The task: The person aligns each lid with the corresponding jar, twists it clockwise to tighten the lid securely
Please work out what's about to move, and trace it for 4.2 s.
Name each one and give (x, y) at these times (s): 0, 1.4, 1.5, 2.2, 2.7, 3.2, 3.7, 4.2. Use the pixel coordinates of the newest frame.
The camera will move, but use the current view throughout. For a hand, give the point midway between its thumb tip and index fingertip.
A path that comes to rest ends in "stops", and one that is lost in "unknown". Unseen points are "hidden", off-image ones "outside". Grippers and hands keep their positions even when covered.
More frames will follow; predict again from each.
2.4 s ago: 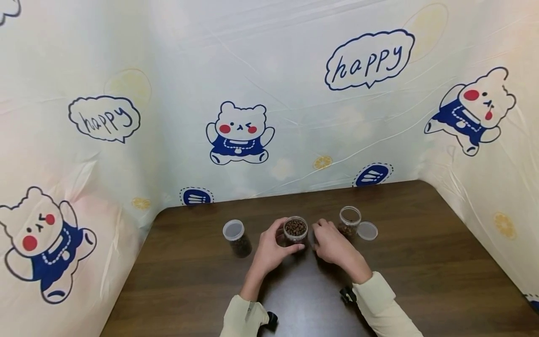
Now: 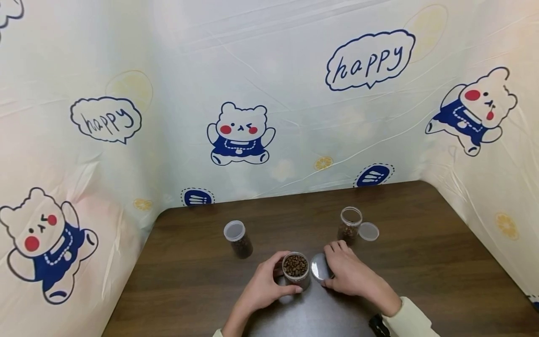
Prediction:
large translucent round lid: (321, 268) (300, 260) (298, 261) stops
right hand: (317, 269) (288, 261) (286, 263) (284, 267) (283, 267) (283, 271) (286, 263) (285, 266)

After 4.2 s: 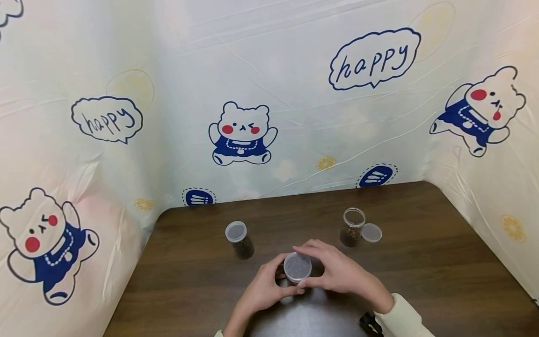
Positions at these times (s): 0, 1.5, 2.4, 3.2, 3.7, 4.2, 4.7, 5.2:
wide clear jar of coffee beans: (296, 275) (296, 277) (296, 276) (296, 275) (297, 277) (297, 276) (298, 268) (302, 248)
large translucent round lid: (297, 266) (297, 268) (298, 267) (298, 267) (298, 267) (298, 267) (300, 258) (303, 238)
left hand: (294, 274) (294, 276) (295, 276) (294, 278) (296, 278) (296, 279) (297, 268) (297, 248)
right hand: (288, 268) (283, 270) (283, 269) (284, 271) (287, 274) (289, 274) (291, 264) (295, 243)

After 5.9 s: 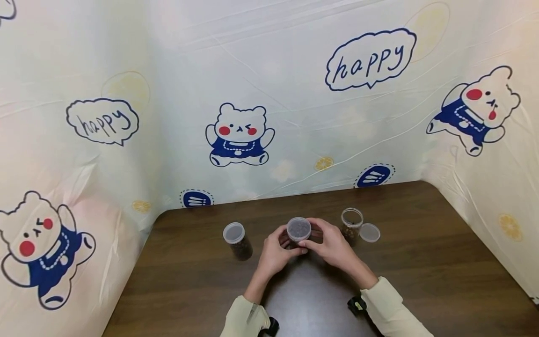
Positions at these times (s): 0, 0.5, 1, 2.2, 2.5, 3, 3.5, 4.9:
left hand: (294, 237) (294, 236) (294, 237) (303, 224) (309, 220) (328, 215) (341, 220) (350, 224)
right hand: (295, 232) (297, 231) (297, 231) (310, 222) (325, 214) (355, 208) (360, 218) (359, 232)

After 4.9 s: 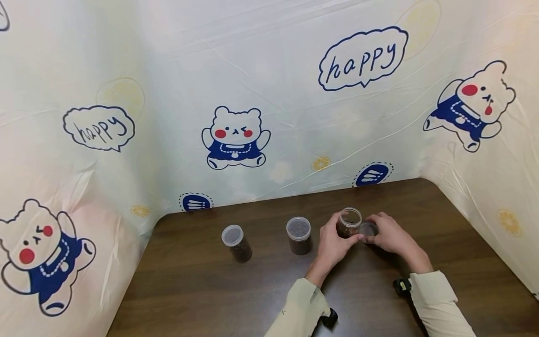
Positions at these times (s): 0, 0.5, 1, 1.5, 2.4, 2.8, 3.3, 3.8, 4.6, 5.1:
narrow clear jar of coffee beans: (349, 225) (348, 224) (346, 225) (334, 233) (306, 271) (303, 275) stops
small translucent round lid: (368, 229) (367, 228) (366, 228) (357, 237) (331, 274) (329, 278) (328, 277) (331, 276) (328, 258) (328, 256)
left hand: (348, 224) (348, 223) (346, 224) (338, 233) (313, 267) (309, 272) (307, 275) stops
right hand: (357, 232) (357, 231) (354, 231) (344, 241) (320, 280) (317, 283) (318, 282) (321, 281) (319, 260) (315, 258)

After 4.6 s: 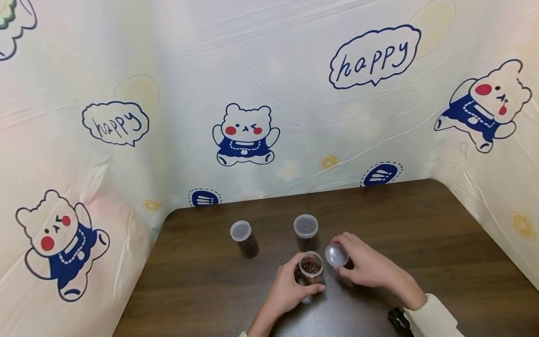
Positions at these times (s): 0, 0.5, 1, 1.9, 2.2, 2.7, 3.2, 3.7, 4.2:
small translucent round lid: (336, 255) (336, 253) (329, 252) (311, 261) stops
right hand: (326, 257) (323, 255) (315, 258) (298, 265) (298, 265) (299, 267) (300, 272) (301, 262) (298, 266)

